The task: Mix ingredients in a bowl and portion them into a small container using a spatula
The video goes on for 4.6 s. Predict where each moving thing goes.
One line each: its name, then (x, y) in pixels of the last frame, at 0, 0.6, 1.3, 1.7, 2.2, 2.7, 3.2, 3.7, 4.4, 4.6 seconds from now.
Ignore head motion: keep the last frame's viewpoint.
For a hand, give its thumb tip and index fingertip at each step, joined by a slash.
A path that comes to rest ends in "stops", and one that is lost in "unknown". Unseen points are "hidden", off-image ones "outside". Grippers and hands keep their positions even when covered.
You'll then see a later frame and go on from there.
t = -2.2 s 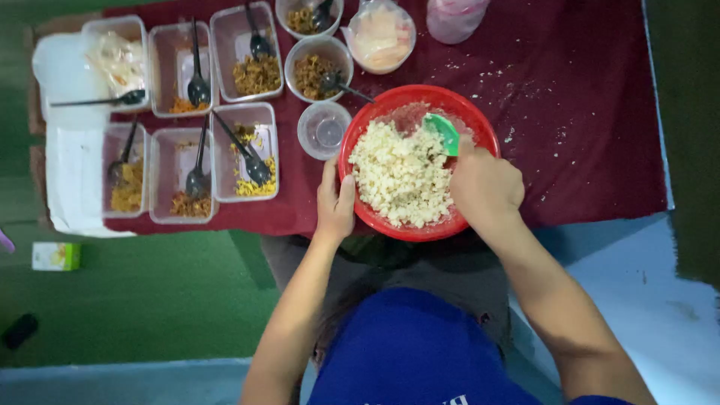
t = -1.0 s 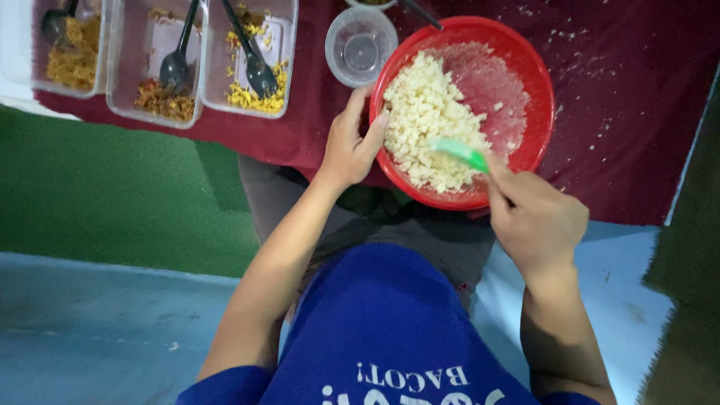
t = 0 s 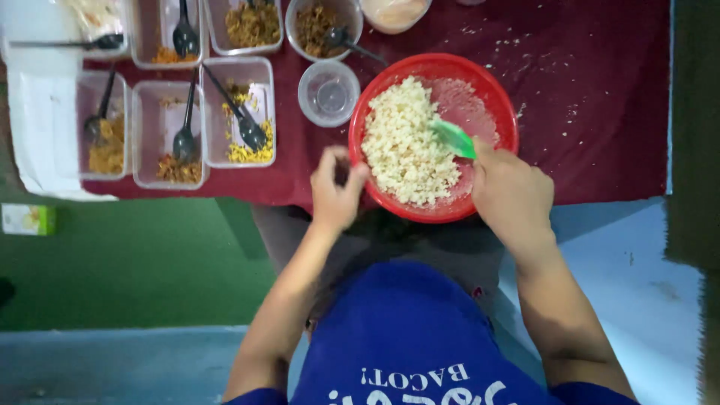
green plastic rice spatula: (459, 142) (457, 94) (453, 110) (441, 102) (449, 132) (456, 123) (467, 123) (461, 121) (466, 115) (459, 118)
left hand: (366, 166)/(353, 158) (356, 144)/(348, 149) (351, 147)/(354, 152) stops
right hand: (477, 167)/(473, 146) (479, 134)/(475, 93) (472, 145)/(468, 123) (462, 136)/(452, 103) (469, 166)/(459, 136) (469, 163)/(469, 124) (478, 157)/(479, 121) (472, 159)/(475, 119) (483, 148)/(478, 114) (479, 154)/(467, 119)

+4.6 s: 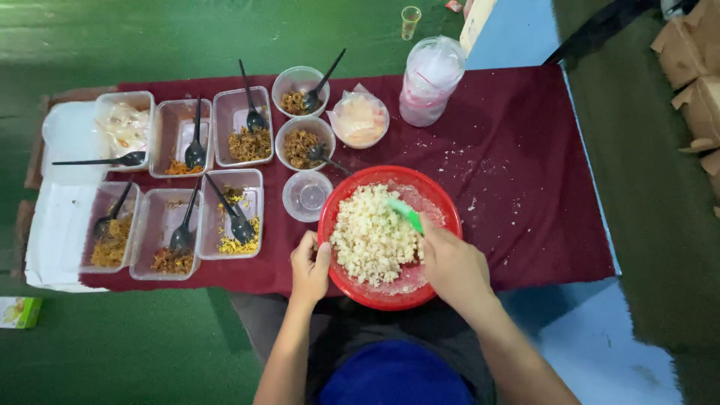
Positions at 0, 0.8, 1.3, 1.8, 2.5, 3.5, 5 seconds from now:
green plastic rice spatula: (409, 215) (406, 214) (392, 224) (417, 205) (389, 231) (385, 234) (379, 246)
right hand: (428, 244)/(416, 215) (420, 238)/(416, 216) (413, 244)/(411, 242) (439, 233)/(432, 204) (417, 264)/(400, 233) (409, 260)/(395, 238) (400, 266)/(391, 238)

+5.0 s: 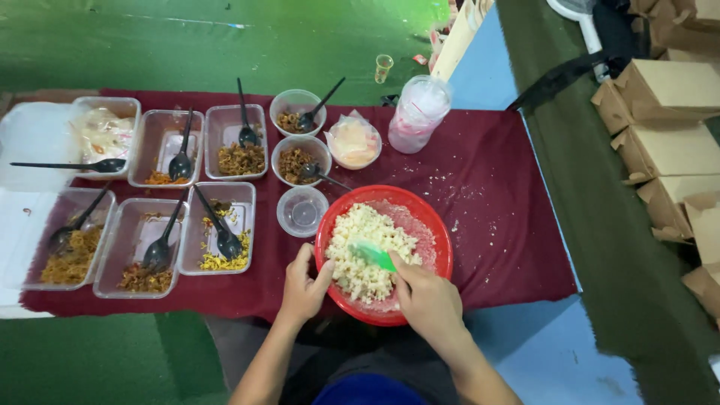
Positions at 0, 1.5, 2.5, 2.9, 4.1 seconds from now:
green plastic rice spatula: (379, 259) (381, 259) (379, 233) (380, 215) (413, 232)
right hand: (400, 279)/(390, 251) (402, 280)/(395, 274) (398, 248)/(388, 234) (401, 233)/(395, 228) (431, 247)/(437, 243)

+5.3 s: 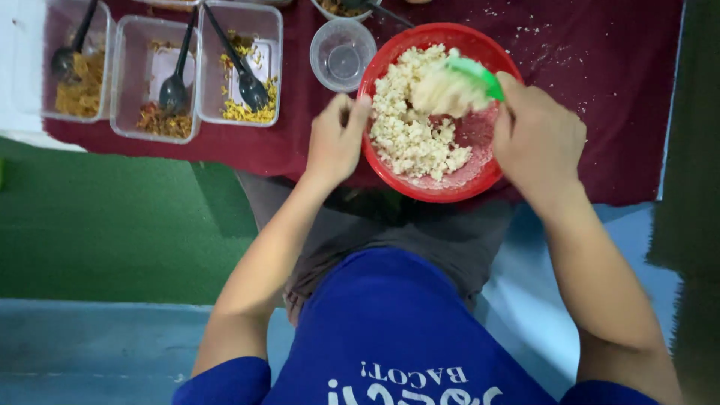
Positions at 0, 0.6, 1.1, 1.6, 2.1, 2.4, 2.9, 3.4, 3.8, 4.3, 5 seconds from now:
green plastic rice spatula: (481, 79) (473, 70) (454, 106) (458, 80) (445, 73) (477, 86) (447, 119) (454, 123) (449, 125) (462, 128) (453, 137)
right hand: (509, 111)/(498, 74) (496, 112)/(498, 70) (468, 119)/(473, 123) (476, 99)/(466, 89) (465, 94)/(460, 88) (505, 116)/(497, 89) (472, 147)/(465, 145) (476, 162)/(468, 144) (478, 166)/(467, 127) (485, 165)/(474, 148) (474, 166)/(465, 143)

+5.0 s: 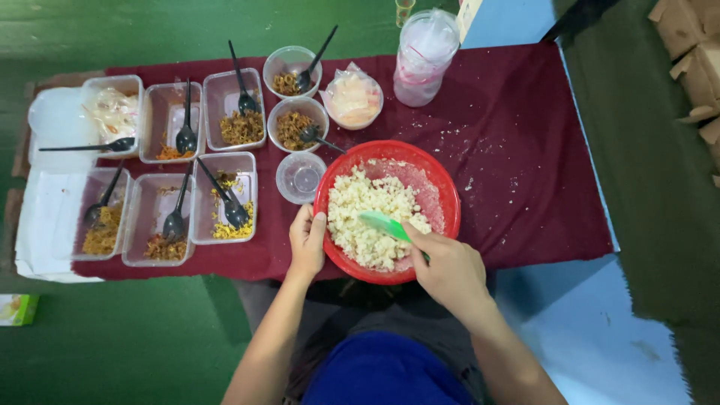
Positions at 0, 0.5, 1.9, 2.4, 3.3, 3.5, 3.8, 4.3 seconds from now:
green plastic rice spatula: (391, 227) (389, 230) (359, 221) (379, 193) (360, 193) (372, 188) (412, 192) (405, 204)
right hand: (413, 249)/(402, 230) (413, 254)/(400, 233) (378, 240)/(368, 219) (399, 219)/(389, 197) (388, 217)/(371, 197) (394, 211)/(390, 204) (431, 217)/(423, 192) (419, 231)/(413, 209)

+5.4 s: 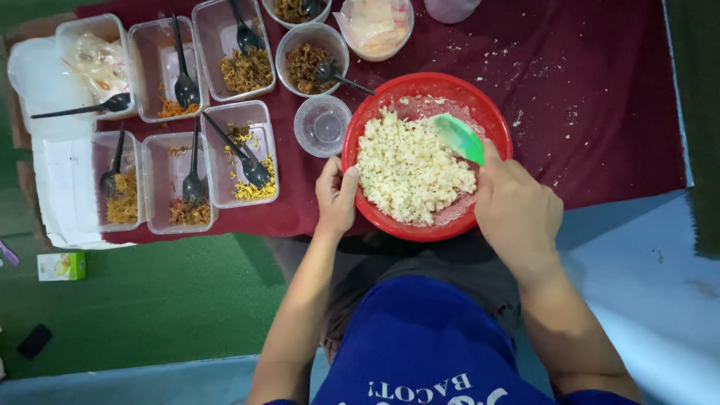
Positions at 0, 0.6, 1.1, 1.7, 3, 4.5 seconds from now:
green plastic rice spatula: (465, 142) (457, 156) (464, 150) (451, 156) (448, 160) (441, 158)
right hand: (487, 177)/(481, 141) (484, 192)/(474, 159) (487, 183)/(481, 149) (472, 186)/(469, 160) (469, 188)/(463, 158) (460, 182)/(454, 155)

